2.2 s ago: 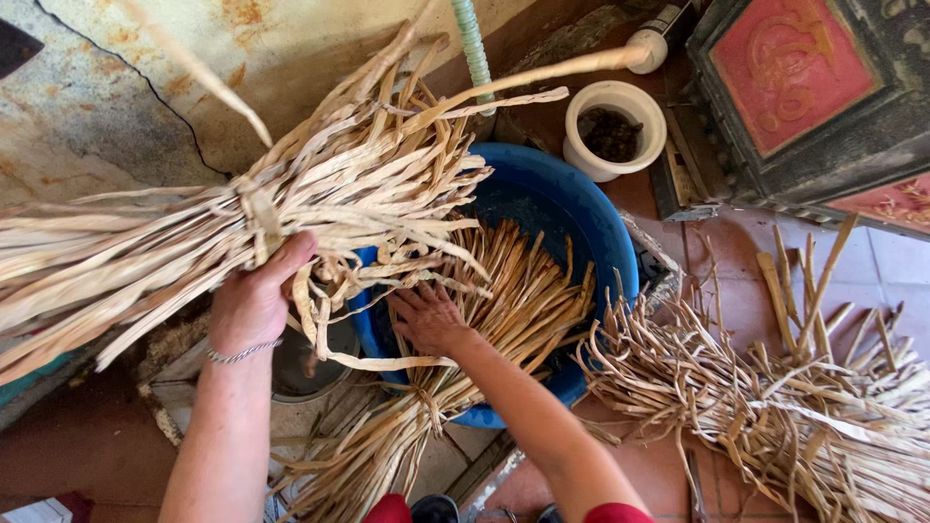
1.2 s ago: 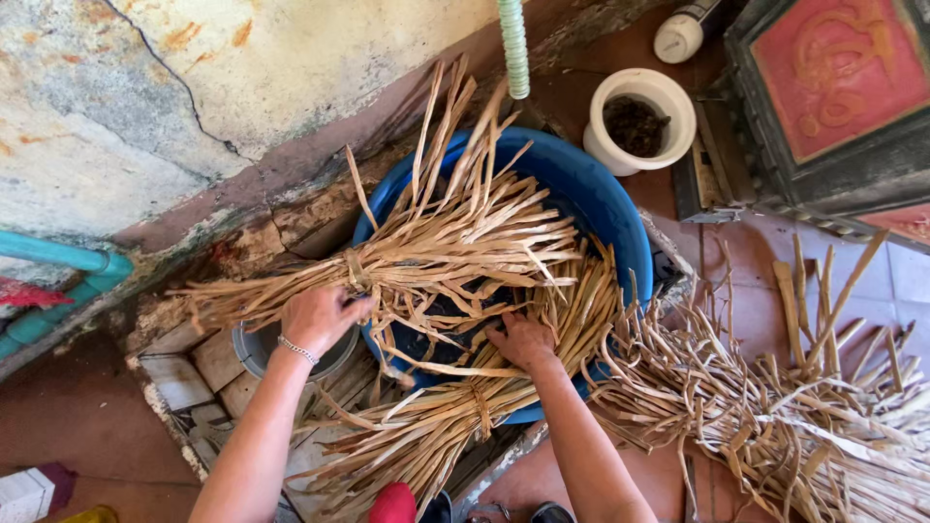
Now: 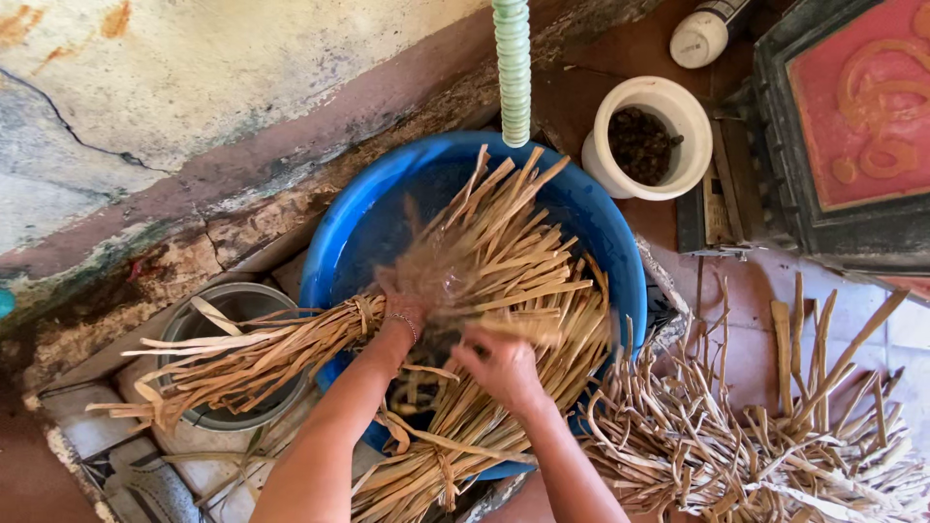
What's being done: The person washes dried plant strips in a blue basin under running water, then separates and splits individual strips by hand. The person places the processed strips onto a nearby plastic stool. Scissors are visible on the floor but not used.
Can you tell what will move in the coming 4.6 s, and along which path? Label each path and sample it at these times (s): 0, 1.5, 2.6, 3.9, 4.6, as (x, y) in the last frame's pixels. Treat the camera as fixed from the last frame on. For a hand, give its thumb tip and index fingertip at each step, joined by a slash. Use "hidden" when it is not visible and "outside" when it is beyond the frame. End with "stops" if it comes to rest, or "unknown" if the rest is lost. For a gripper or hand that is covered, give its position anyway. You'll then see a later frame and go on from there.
small tied bundle of pale dried strips: (400, 298) (400, 308) (405, 301) (361, 324) hidden
large bundle of dried strips with tangled ends: (756, 450) (756, 450) (756, 450) (610, 243) (445, 275)
left hand: (434, 303)/(437, 270) (378, 328)/(381, 305) (351, 322)/(356, 308) (481, 411)/(487, 363) (444, 306)/(402, 231)
right hand: (457, 357)/(470, 331) (444, 375)/(439, 323) outside/(753, 475) (754, 484)/(925, 446) (528, 403)/(550, 328)

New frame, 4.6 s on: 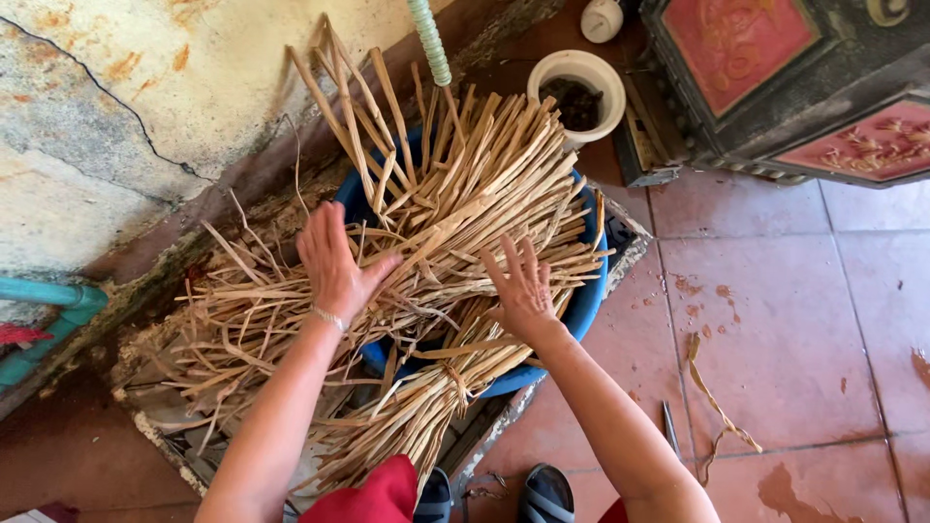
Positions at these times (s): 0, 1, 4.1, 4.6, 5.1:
large bundle of dried strips with tangled ends: (407, 254) (377, 240) (389, 221) stops
left hand: (396, 261)/(340, 209) (407, 277)/(397, 205) unknown
right hand: (491, 318)/(484, 249) (702, 387)/(704, 369) (503, 256)/(503, 256) (453, 196)/(450, 178) (447, 147)/(443, 143)

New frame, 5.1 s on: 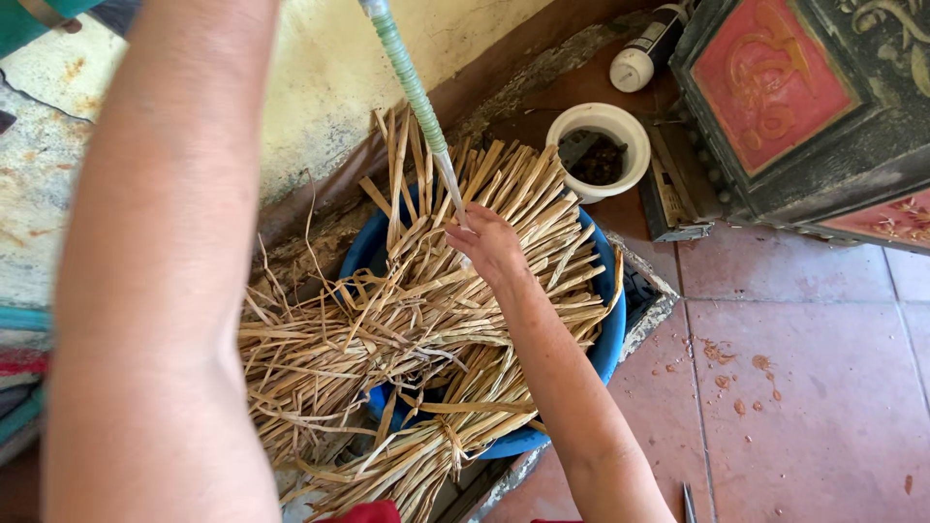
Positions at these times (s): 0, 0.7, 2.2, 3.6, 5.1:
large bundle of dried strips with tangled ends: (392, 305) (387, 333) (351, 359) (319, 339) (536, 198)
left hand: (351, 15)/outside (453, 257)/(390, 207) (409, 373)/(380, 271) (365, 378)/(361, 295) (401, 308)/(393, 265)
right hand: (469, 217)/(467, 209) (479, 206)/(457, 208) (470, 213)/(449, 210) (489, 306)/(435, 312) (598, 213)/(599, 200)

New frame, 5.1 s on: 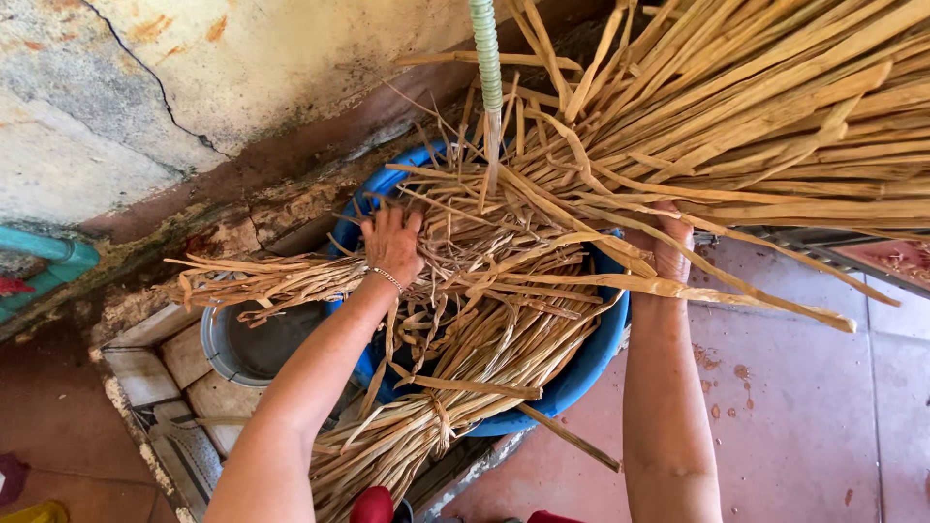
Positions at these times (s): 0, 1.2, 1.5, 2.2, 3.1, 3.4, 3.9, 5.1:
tied bundle of golden dried strips: (458, 385) (458, 385) (460, 375) (440, 357) (398, 322) (393, 337) (398, 332) (398, 332)
large bundle of dried strips with tangled ends: (596, 167) (540, 189) (543, 205) (542, 201) (550, 219) stops
long single plant strip: hidden hidden hidden hidden hidden hidden (578, 378) (698, 384)
left hand: (417, 260)/(415, 212) (367, 230)/(365, 164) (482, 415)/(465, 341) (423, 394)/(464, 346) (367, 359)/(402, 311) (509, 384)/(509, 358) (530, 381)/(531, 367) (711, 406)/(675, 417)
right hand: (661, 196)/(664, 181) (556, 278)/(553, 274) (578, 208)/(552, 254) (581, 226)/(573, 221) (590, 303)/(593, 286) (598, 361)/(600, 350) (632, 360)/(618, 360) (810, 342)/(785, 352)

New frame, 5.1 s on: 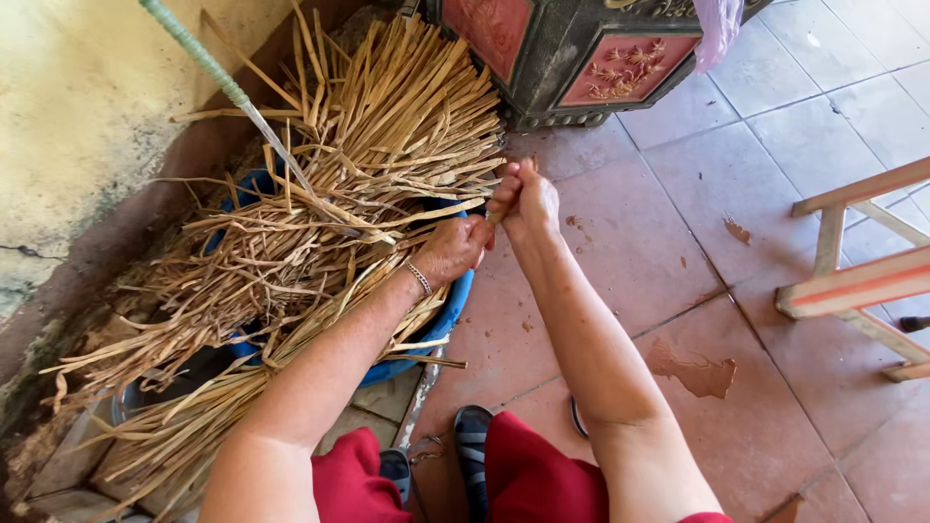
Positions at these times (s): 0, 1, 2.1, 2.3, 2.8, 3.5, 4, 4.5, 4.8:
small tied bundle of pale dried strips: (203, 312) (203, 312) (203, 312) (203, 312) (203, 312) (241, 339) (254, 318) (229, 335) (229, 335)
tied bundle of golden dried strips: (312, 356) (312, 356) (357, 294) (353, 325) (353, 325) (353, 325) (353, 325) (352, 330) (361, 328)
long single plant strip: (487, 221) (585, 267) (621, 224) (577, 253) (551, 286) (571, 313) (575, 312) (563, 311) (521, 316)
left hand: (492, 225)/(486, 250) (490, 311)/(480, 320) (415, 305)/(412, 302) (438, 246)/(435, 237) (289, 157)/(257, 145) (318, 295)/(323, 269) (362, 280)/(349, 290) (414, 280)/(396, 277) (401, 276)/(389, 270)
right hand: (530, 156)/(520, 170) (737, 191)/(737, 199) (783, 145)/(767, 144) (602, 177)/(591, 173) (554, 179)/(542, 182) (589, 210)/(578, 216) (593, 212)/(583, 218) (545, 216)/(537, 222) (464, 238)/(461, 240)

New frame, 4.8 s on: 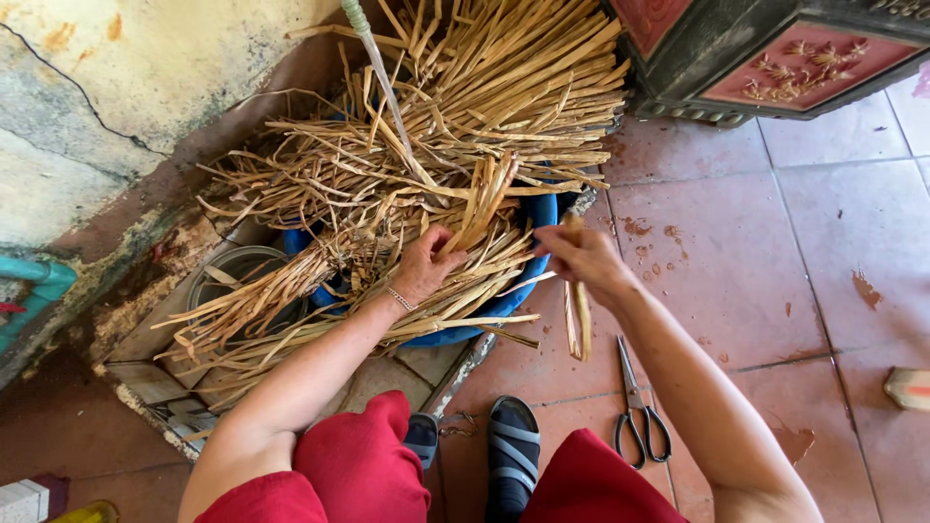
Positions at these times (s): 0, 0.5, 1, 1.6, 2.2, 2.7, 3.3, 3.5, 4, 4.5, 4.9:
tied bundle of golden dried strips: (414, 298) (381, 314) stops
large bundle of dried strips with tangled ends: (443, 131) (443, 131) (420, 127) (424, 110) (433, 102) (423, 124) (429, 117) (427, 113) (434, 109) (463, 97) (470, 106)
left hand: (468, 256)/(456, 246) (400, 223)/(370, 177) (287, 204)/(286, 171) (389, 116)/(387, 109) (407, 115)/(407, 95) (271, 169)/(229, 157) (275, 165)/(265, 190) (266, 157)/(274, 159) (332, 123)/(306, 113) (380, 120)/(354, 65) (386, 97)/(373, 50)
right hand: (546, 235)/(541, 235) (561, 224)/(561, 231) (569, 248)/(559, 263) (567, 249)/(560, 264) (567, 247)/(560, 262) (568, 255)/(558, 267) (557, 254)/(550, 270) (558, 255)/(551, 272) (557, 252)/(552, 267) (551, 251)/(546, 263) (549, 247)/(542, 254)

